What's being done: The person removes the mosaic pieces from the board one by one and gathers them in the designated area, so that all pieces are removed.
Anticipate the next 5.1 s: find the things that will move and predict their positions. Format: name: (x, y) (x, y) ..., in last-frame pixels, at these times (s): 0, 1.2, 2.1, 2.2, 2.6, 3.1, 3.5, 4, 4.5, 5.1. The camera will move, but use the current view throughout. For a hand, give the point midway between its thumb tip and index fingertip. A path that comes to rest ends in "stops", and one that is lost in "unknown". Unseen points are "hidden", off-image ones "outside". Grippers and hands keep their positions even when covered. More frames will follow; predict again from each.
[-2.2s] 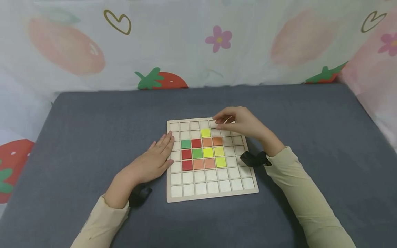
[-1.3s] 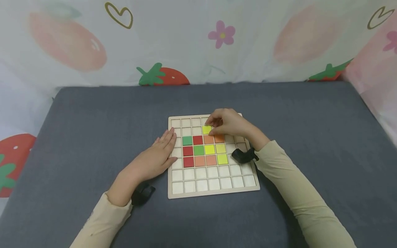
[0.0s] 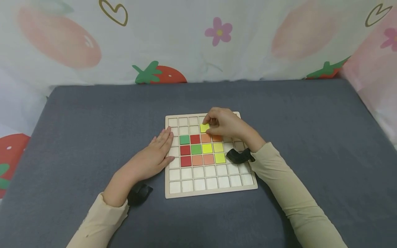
yellow square mosaic tile: (205, 128) (215, 127) (239, 124) (240, 124) (245, 123) (251, 124) stops
right hand: (203, 129) (213, 127) (234, 125) (236, 125) (241, 123) (246, 124) (246, 125) (246, 123) (247, 121) (237, 120)

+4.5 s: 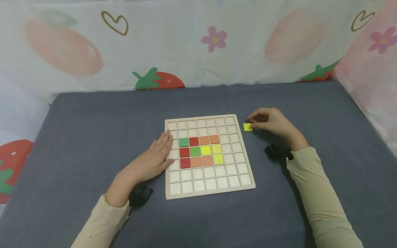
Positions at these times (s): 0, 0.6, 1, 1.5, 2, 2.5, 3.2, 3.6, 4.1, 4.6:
right hand: (243, 123) (234, 122) (218, 122) (206, 126) (192, 131) (184, 138) stops

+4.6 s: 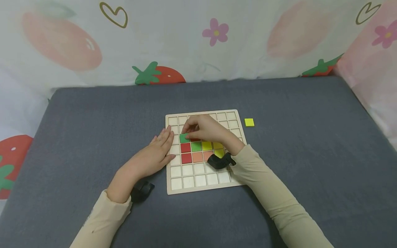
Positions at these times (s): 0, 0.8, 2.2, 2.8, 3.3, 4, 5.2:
green square mosaic tile: (184, 138) (184, 137) (191, 133) (202, 134) (213, 136) (233, 134) (254, 135)
right hand: (183, 135) (183, 133) (190, 130) (200, 130) (211, 131) (229, 130) (248, 130)

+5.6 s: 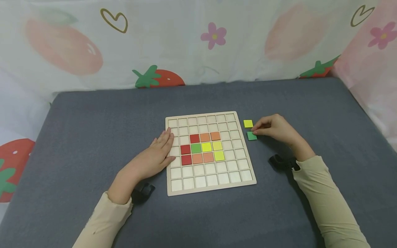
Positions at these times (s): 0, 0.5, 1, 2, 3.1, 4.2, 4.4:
right hand: (247, 131) (247, 131) (247, 130) (248, 130) (240, 128) (215, 131) (207, 133)

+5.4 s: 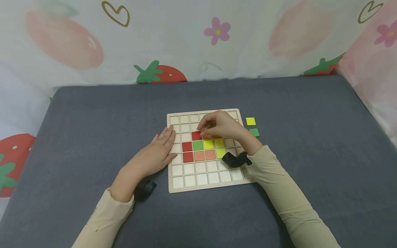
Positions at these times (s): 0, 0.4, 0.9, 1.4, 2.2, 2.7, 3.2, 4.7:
red square mosaic tile: (197, 136) (197, 136) (197, 136) (196, 136) (196, 135) (196, 135) (196, 136) (208, 134)
right hand: (197, 133) (197, 132) (195, 134) (195, 135) (195, 135) (196, 133) (195, 132) (206, 131)

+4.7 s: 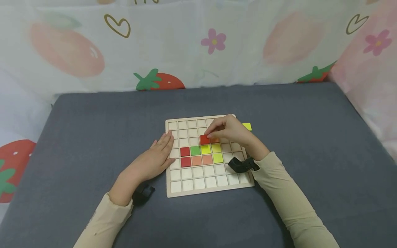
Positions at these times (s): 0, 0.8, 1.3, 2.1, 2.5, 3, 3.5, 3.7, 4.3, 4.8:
red square mosaic tile: (205, 139) (213, 136) (220, 133) (226, 131) (227, 131) (228, 132) (229, 131) (232, 131) (247, 136) (255, 136)
right hand: (203, 135) (212, 131) (218, 129) (224, 128) (225, 128) (226, 128) (227, 128) (229, 127) (244, 132) (249, 132)

